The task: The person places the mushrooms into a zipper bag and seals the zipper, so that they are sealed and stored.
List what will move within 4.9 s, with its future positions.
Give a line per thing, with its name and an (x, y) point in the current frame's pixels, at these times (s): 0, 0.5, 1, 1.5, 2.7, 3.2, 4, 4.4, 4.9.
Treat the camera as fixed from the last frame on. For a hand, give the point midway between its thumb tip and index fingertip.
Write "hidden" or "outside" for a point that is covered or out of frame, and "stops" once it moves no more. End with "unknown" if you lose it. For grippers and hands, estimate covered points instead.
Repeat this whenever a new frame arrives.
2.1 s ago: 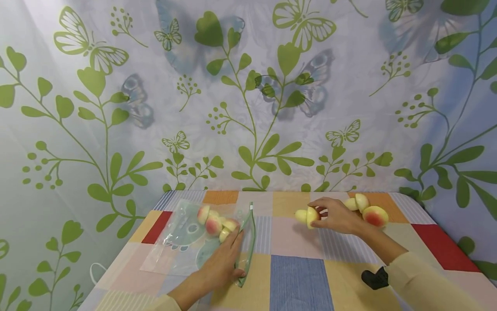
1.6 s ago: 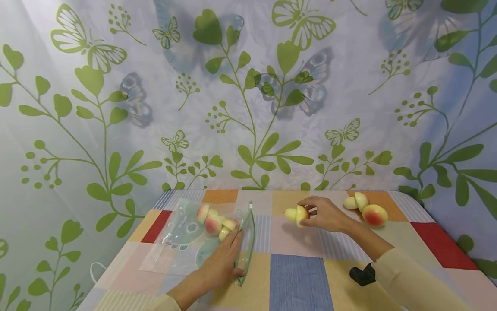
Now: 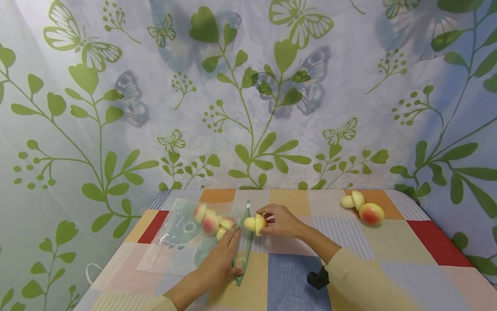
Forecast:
yellow toy mushroom: (256, 224) (249, 224) (244, 225) (242, 226) (226, 229) stops
right hand: (261, 223) (253, 224) (249, 226) (247, 227) (240, 231) (249, 227) (269, 221) (285, 217) (299, 215)

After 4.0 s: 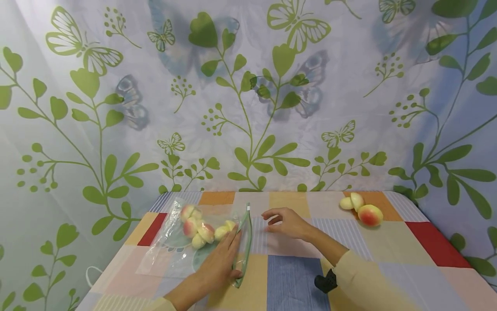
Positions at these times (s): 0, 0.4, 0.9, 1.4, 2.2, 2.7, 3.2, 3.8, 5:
right hand: (268, 223) (284, 219) (298, 217) (315, 215) (351, 203) (367, 203) (366, 205) (370, 211) (378, 210)

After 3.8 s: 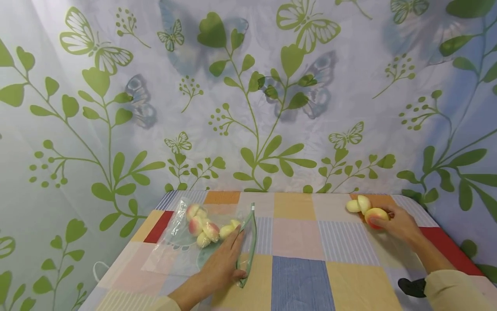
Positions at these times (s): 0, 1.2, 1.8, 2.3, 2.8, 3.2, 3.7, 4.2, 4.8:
yellow toy mushroom with red-tinged cap: (377, 218) (382, 215) (367, 212) (351, 211) (339, 213) (331, 212) (314, 214) (290, 219) (261, 232)
right hand: (378, 215) (386, 214) (371, 207) (356, 210) (345, 212) (337, 211) (320, 214) (296, 220) (267, 233)

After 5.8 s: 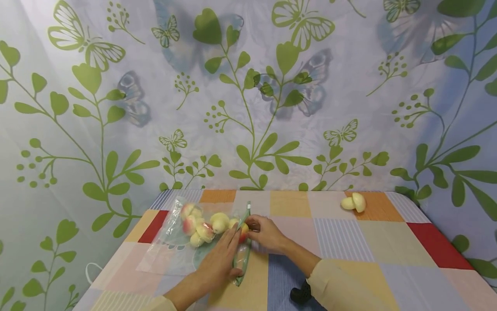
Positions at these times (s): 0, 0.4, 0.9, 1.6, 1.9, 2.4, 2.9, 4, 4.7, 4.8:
yellow toy mushroom with red-tinged cap: (239, 229) (237, 226) (225, 226) stops
right hand: (247, 230) (245, 231) (239, 233) (256, 226) (263, 224) (280, 217) (298, 210) (330, 201) (354, 191) (355, 191)

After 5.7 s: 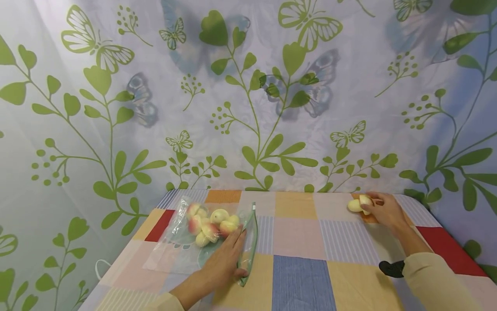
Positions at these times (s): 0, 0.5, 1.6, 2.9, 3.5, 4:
pale yellow toy mushroom: (360, 204) (359, 204) (361, 202) (349, 203) (342, 205) (333, 207)
right hand: (369, 199) (368, 202) (371, 202) (358, 201) (350, 204) (342, 207)

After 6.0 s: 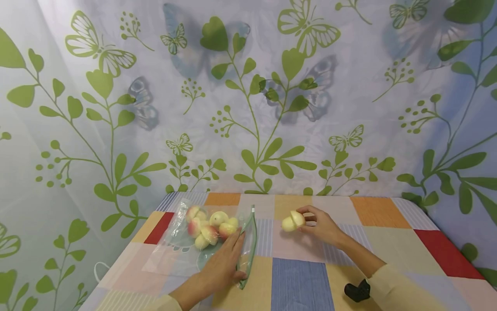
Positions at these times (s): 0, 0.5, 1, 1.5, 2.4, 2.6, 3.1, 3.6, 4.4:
pale yellow toy mushroom: (293, 221) (282, 222) (266, 227) (253, 234) (247, 237) (247, 237) (239, 234) (234, 234) (224, 239)
right hand: (301, 221) (290, 223) (274, 227) (260, 233) (249, 236) (249, 238) (247, 238) (247, 238) (242, 239)

